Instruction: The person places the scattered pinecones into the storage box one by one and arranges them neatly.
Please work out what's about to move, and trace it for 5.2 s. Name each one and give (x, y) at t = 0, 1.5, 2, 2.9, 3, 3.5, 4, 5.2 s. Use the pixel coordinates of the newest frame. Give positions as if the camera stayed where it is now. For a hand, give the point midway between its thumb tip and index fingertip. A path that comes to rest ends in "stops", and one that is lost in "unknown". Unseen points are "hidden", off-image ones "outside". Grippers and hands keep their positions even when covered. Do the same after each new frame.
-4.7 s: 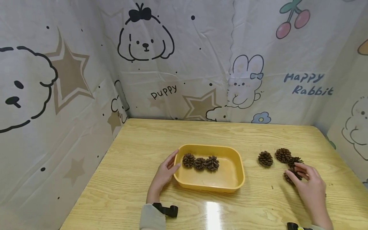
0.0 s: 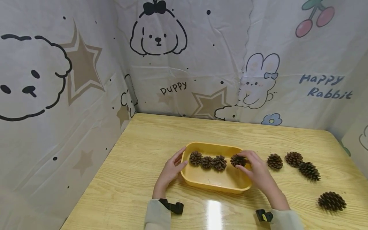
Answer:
brown pinecone: (239, 161) (231, 164) stops
round brown pinecone: (275, 162) (275, 162) (275, 162) (275, 162) (275, 162) (275, 162) (276, 161) (258, 153)
right hand: (235, 159) (227, 162) (228, 159) (254, 153) (257, 152) (269, 154) (271, 158) (256, 153)

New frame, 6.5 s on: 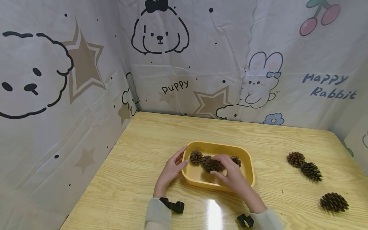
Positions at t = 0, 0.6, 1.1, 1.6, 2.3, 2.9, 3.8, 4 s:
round brown pinecone: (214, 165) (200, 170) (196, 172) (192, 171) stops
right hand: (210, 164) (198, 168) (195, 169) (195, 168) (204, 168) (235, 165) (290, 176) (303, 180)

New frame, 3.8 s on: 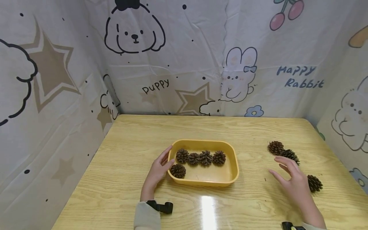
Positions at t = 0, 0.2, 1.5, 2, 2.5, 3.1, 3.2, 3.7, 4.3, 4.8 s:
large long brown pinecone: (313, 183) (313, 183) (318, 183) (319, 183) (313, 178) (302, 174) (299, 173) (283, 168) (266, 163) (253, 161)
right hand: (270, 165) (282, 168) (311, 178) (314, 177) (311, 173) (298, 169) (295, 169) (281, 164) (264, 162) (252, 160)

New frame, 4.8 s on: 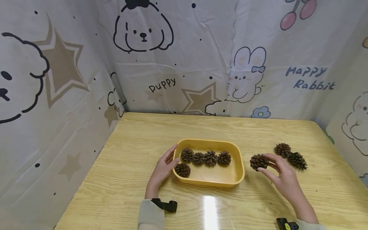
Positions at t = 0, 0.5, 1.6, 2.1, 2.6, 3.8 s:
large long brown pinecone: (259, 162) (244, 161) (209, 167) (202, 171) stops
right hand: (258, 161) (243, 160) (207, 166) (199, 168) (195, 168) (203, 166)

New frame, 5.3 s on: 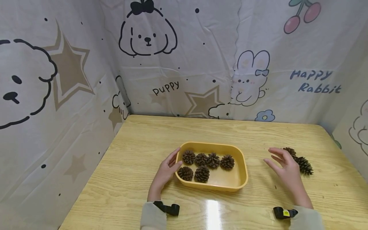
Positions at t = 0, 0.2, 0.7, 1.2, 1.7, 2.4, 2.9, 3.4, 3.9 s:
reddish-brown pinecone: (290, 152) (290, 152) (290, 152) (287, 152) (287, 152) (287, 152) (286, 150) (278, 149) (265, 152)
right hand: (264, 153) (270, 154) (282, 154) (289, 153) (290, 150) (285, 148) (285, 146) (277, 146) (265, 150)

